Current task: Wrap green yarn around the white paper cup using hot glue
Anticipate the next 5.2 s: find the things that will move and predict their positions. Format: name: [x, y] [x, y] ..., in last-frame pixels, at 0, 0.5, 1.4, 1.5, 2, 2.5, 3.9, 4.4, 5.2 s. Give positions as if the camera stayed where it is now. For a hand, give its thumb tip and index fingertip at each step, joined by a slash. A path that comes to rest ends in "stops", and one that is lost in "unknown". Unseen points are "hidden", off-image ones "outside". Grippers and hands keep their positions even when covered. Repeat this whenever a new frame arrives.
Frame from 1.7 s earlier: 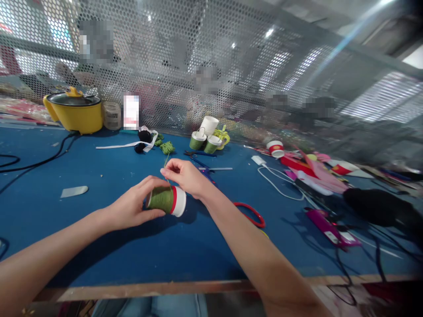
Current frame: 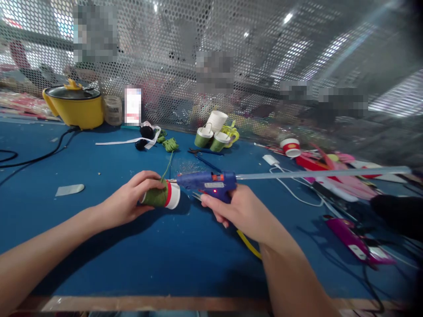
blue hot glue gun: [210, 184] [205, 185] [205, 188] [206, 191] [204, 195] [204, 195] [201, 186] [204, 190] [205, 192]
right hand: [201, 195]/[208, 204] [198, 197]/[205, 206] [197, 199]/[205, 209] [197, 201]/[206, 211] [198, 206]/[210, 222] [200, 206]/[206, 219] [196, 198]/[206, 210] [198, 201]/[211, 216] [198, 203]/[212, 218]

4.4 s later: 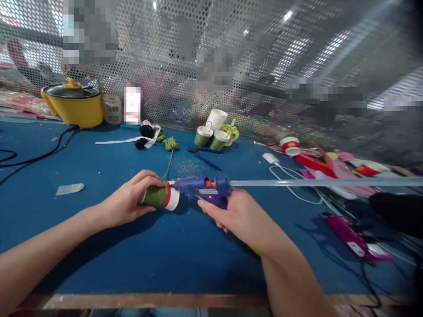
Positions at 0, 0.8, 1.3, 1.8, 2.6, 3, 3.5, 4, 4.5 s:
blue hot glue gun: [205, 188] [205, 190] [204, 188] [205, 193] [202, 189] [198, 184] [213, 171] [219, 183] [219, 183]
left hand: [154, 204]/[164, 187] [154, 203]/[164, 188] [155, 203]/[164, 186] [157, 203]/[160, 183] [156, 207]/[163, 186] [155, 208]/[165, 190] [155, 202]/[165, 187] [154, 206]/[167, 190] [160, 212]/[166, 187]
right hand: [198, 200]/[211, 214] [199, 201]/[213, 216] [198, 200]/[213, 215] [200, 205]/[212, 220] [197, 200]/[212, 217] [193, 195]/[201, 203] [209, 172]/[216, 181] unknown

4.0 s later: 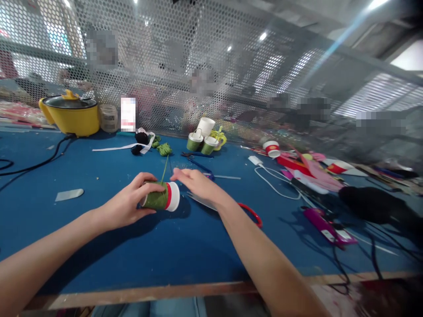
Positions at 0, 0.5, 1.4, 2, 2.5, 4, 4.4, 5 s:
yarn-wrapped paper cup: [161, 196] [162, 201] [165, 204] [166, 203] [164, 200] [165, 209] [161, 202] [159, 198]
left hand: [152, 207]/[164, 191] [158, 212]/[163, 188] [158, 214]/[167, 195] [156, 211]/[168, 200] [160, 212]/[164, 182] [161, 220]/[169, 197] [158, 212]/[164, 191] [154, 206]/[160, 190]

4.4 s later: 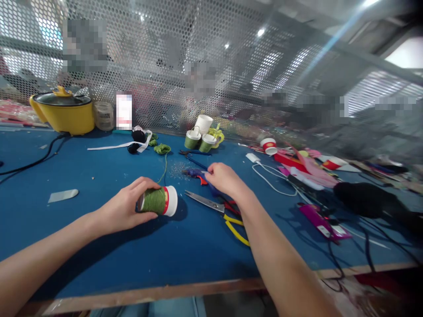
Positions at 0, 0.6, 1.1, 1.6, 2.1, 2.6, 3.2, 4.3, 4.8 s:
blue hot glue gun: [200, 174] [201, 168] [193, 182] stops
left hand: [155, 211]/[161, 190] [151, 205]/[157, 189] [149, 203]/[155, 187] [150, 203]/[156, 187] [150, 203]/[157, 189] [150, 203]/[158, 190] [150, 204]/[157, 187] [151, 207]/[157, 188] [151, 208]/[159, 191]
right hand: [205, 175]/[209, 177] [198, 179]/[200, 178] [187, 194]/[191, 198] [188, 196]/[193, 201] [188, 194]/[194, 202] [188, 194]/[196, 203] [189, 197]/[200, 208] [190, 198]/[200, 208] [189, 196]/[197, 205]

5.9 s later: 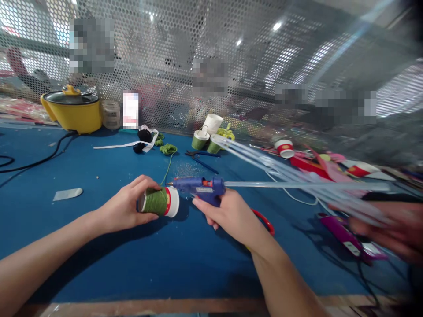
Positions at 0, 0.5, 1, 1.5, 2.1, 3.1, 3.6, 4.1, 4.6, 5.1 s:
yarn-wrapped paper cup: [159, 202] [159, 200] [160, 201] [166, 210] [167, 212] [169, 210] [168, 209] [166, 210] [167, 210] [165, 215]
blue hot glue gun: [201, 188] [207, 176] [201, 182] [210, 189] stops
left hand: [156, 211]/[161, 191] [154, 211]/[160, 191] [154, 212]/[161, 193] [158, 221]/[168, 201] [161, 225]/[167, 200] [160, 222]/[169, 203] [159, 217]/[170, 201] [164, 217]/[167, 197] [162, 217]/[171, 195] [157, 225]/[174, 199]
right hand: [195, 198]/[199, 203] [202, 182]/[207, 188] [200, 181]/[206, 188] [163, 181]/[167, 185] [173, 174]/[176, 180] [169, 182]/[174, 187] [172, 184]/[174, 190] [171, 185]/[174, 190] [171, 185]/[174, 191] [166, 191]/[170, 193]

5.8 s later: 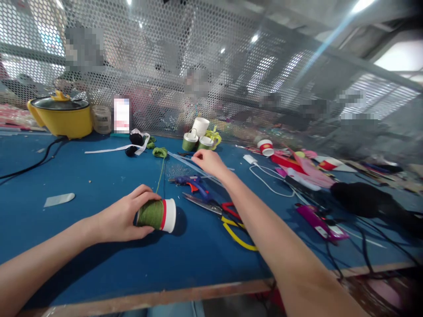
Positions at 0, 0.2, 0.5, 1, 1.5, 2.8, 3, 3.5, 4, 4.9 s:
yarn-wrapped paper cup: [157, 215] [157, 215] [157, 215] [157, 215] [157, 215] [158, 215] [158, 214] [159, 214] [155, 209] [151, 201]
bunch of clear glue sticks: [194, 166] [195, 166] [195, 166] [197, 165] [198, 164] [141, 113] [83, 154] [89, 157] stops
left hand: [149, 225]/[162, 201] [149, 225]/[162, 202] [148, 225]/[162, 201] [149, 226]/[162, 202] [150, 226]/[162, 202] [150, 227]/[163, 202] [151, 227]/[162, 202] [151, 228]/[163, 202] [149, 221]/[161, 198] [146, 210]/[155, 190]
right hand: [191, 161]/[190, 161] [197, 167]/[197, 163] [196, 168]/[197, 164] unknown

